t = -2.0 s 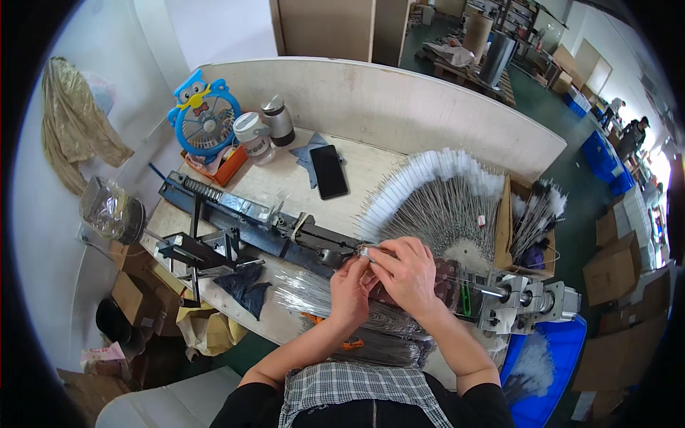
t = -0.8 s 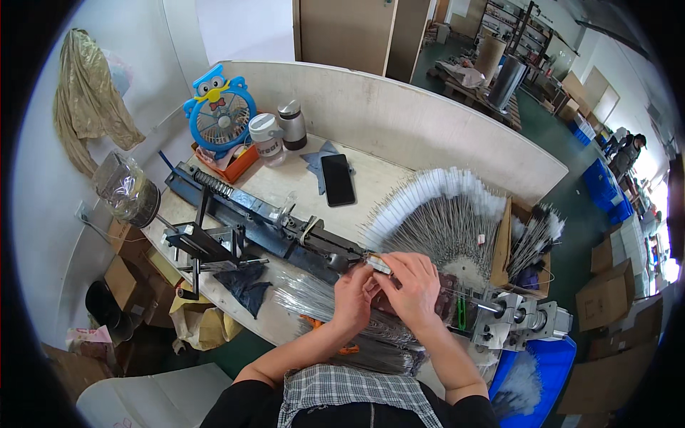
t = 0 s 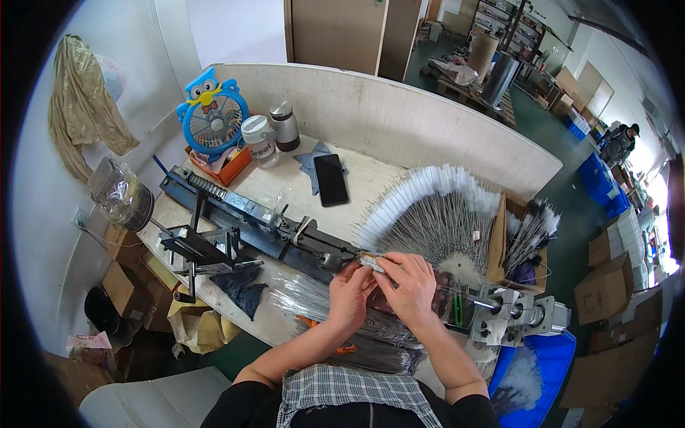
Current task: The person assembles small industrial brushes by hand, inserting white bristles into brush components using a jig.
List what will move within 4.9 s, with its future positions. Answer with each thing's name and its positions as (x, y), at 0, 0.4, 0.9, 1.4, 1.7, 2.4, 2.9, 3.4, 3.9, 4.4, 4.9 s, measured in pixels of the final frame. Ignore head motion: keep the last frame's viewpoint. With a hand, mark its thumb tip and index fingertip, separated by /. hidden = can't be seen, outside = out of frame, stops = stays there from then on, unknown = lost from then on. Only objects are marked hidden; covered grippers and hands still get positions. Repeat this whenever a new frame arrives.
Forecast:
yellow bristle holder: (368, 257) (371, 262) (370, 270) (364, 275) stops
white clamp lever: hidden hidden (346, 285) (346, 285) (346, 285) (359, 291) (373, 274) (373, 274) (373, 274) (350, 286) (345, 281)
white-bristled wire brush: (370, 263) (371, 265) (375, 261) (382, 267) (382, 267) (382, 267) (385, 293) (391, 253) hidden hidden hidden
left hand: (366, 267)/(367, 262) (342, 259)/(366, 261) (346, 267)/(364, 266) (170, 277)/(181, 285) (221, 288)/(230, 286) (355, 291)/(354, 284) (352, 307)/(368, 333) (451, 291)/(452, 286) (366, 294)/(376, 308) (355, 286)/(339, 297) (361, 289)/(356, 287)
right hand: (380, 274)/(382, 262) (397, 279)/(401, 267) (404, 293)/(406, 281) (350, 333)/(341, 325) (386, 338)/(374, 329) (414, 321)/(415, 317) (480, 314)/(478, 300) (473, 277)/(473, 268) (377, 273)/(379, 269) (359, 261)/(363, 260) (376, 299)/(374, 287)

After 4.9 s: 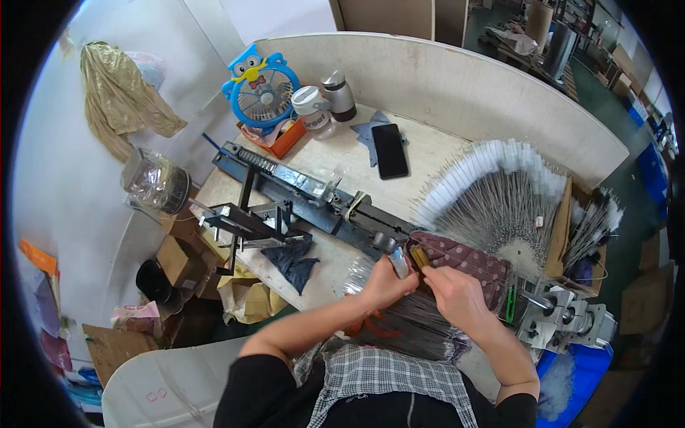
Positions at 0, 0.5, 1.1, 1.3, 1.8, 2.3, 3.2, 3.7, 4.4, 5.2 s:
yellow bristle holder: (420, 258) (418, 257) (428, 258) (430, 267) (467, 252) (462, 283) (436, 245) (432, 242) (427, 239) (425, 237)
white-bristled wire brush: hidden hidden hidden hidden hidden (444, 251) (422, 242) (421, 240) (428, 244) (426, 241)
left hand: (416, 270)/(412, 267) (246, 269)/(239, 268) (307, 232)/(321, 241) (308, 238)/(316, 243) (385, 264)/(389, 265) (443, 257)/(445, 262) (402, 235)/(428, 244) (415, 246)/(422, 244) (411, 247)/(421, 244) (418, 246)/(424, 241)
right hand: (430, 284)/(429, 271) (419, 266)/(420, 245) (425, 268)/(432, 254) (429, 275)/(440, 266) (481, 261)/(483, 249) (474, 286)/(476, 274) (435, 252)/(440, 240) (431, 255)/(432, 240) (439, 261)/(439, 246) unknown

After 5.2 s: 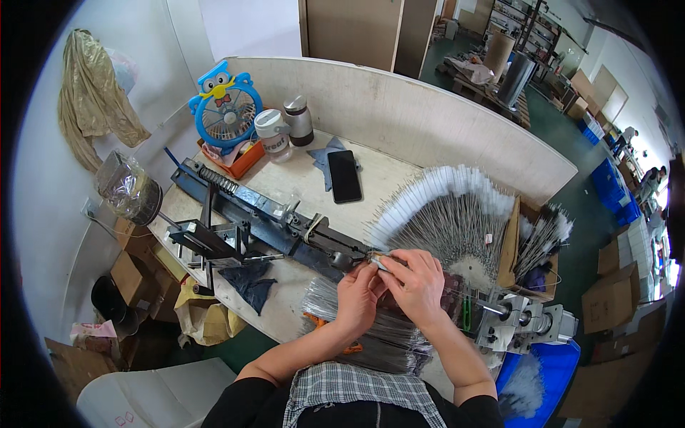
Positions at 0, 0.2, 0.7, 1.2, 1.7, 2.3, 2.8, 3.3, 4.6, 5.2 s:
yellow bristle holder: (378, 256) (378, 255) (380, 257) (381, 261) (378, 275) stops
white clamp lever: (352, 285) (352, 285) (352, 285) (352, 285) (352, 285) (352, 285) (361, 288) (335, 269) (335, 269) (360, 289)
black bristle dispenser lever: (209, 275) (209, 275) (209, 275) (209, 275) (209, 275) (176, 267) (200, 276) stops
white-bristled wire brush: (378, 261) (378, 262) (380, 263) (381, 265) (372, 261) (383, 265) (383, 265) (397, 281) hidden hidden
left hand: (371, 265)/(377, 260) (365, 264)/(373, 260) (377, 267)/(380, 262) (350, 258)/(375, 258) (364, 281)/(366, 270) (168, 266)/(177, 271) (364, 291)/(366, 288) (449, 316)/(456, 302) (356, 306)/(357, 297) (364, 286)/(342, 294)

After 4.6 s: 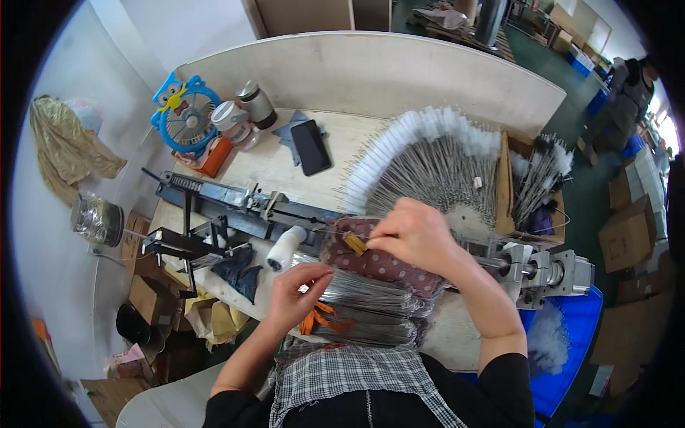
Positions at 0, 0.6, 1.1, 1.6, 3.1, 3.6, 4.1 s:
yellow bristle holder: (354, 243) (354, 243) (349, 241) (356, 264) (364, 233) (360, 231) (353, 223)
white clamp lever: (286, 247) (327, 265) (318, 258) (309, 269) stops
left hand: (333, 282)/(332, 273) (343, 259)/(326, 271) (344, 266)/(336, 261) (231, 255)/(239, 259) (345, 236)/(356, 241) (330, 233)/(350, 232) (345, 236)/(350, 231)
right hand: (377, 244)/(380, 238) (340, 231)/(344, 230) (353, 253)/(354, 245) (354, 272)/(362, 262) (362, 229)/(365, 227) (350, 237)/(352, 220) (366, 241)/(360, 225)

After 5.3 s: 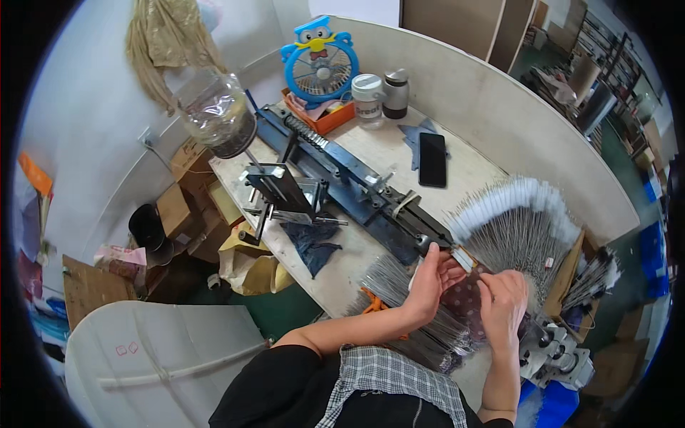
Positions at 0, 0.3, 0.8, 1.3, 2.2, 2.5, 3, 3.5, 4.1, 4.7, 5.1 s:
yellow bristle holder: (464, 259) (458, 263) (443, 260) stops
white clamp lever: (417, 275) (417, 275) (417, 275) (417, 275) (417, 275) (417, 275) (417, 275) (443, 265) (428, 255) stops
left hand: (433, 243)/(461, 252) (439, 249)/(458, 253) (279, 239)/(274, 229) (321, 227)/(321, 218) (317, 234)/(315, 231) (286, 238)/(294, 242) (256, 227)/(262, 233) (444, 261)/(462, 284) (512, 317)/(515, 310) (502, 294)/(505, 289) (408, 292)/(415, 285)
right hand: (480, 285)/(487, 274) (482, 289)/(486, 280) (470, 322)/(472, 317) (471, 320)/(473, 317) unknown

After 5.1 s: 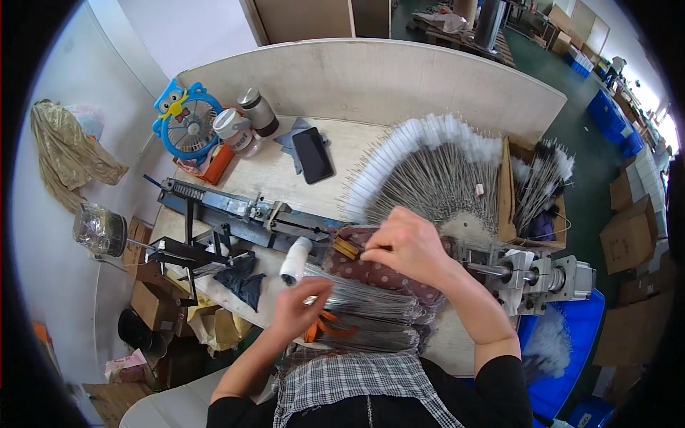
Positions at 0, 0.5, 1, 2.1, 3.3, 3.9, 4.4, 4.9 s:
yellow bristle holder: (346, 248) (346, 248) (343, 251) (386, 233) (360, 243) (349, 232) (346, 233) (352, 236)
white clamp lever: (295, 260) (332, 272) (330, 266) (327, 257) hidden hidden hidden hidden
white bristle tuft: hidden hidden hidden (347, 259) (351, 239) (346, 236) (345, 238) (355, 241)
left hand: (329, 293)/(332, 284) (345, 266)/(343, 280) (352, 271)/(348, 272) (339, 266)/(346, 269) (335, 238)/(363, 249) (344, 243)/(350, 239) (348, 245)/(352, 239) (342, 244)/(351, 240)
right hand: (372, 256)/(376, 248) (342, 241)/(348, 237) (365, 271)/(362, 262) (400, 244)/(399, 232) (366, 237)/(368, 232) (360, 247)/(356, 233) (363, 253)/(357, 237) (359, 250)/(359, 231)

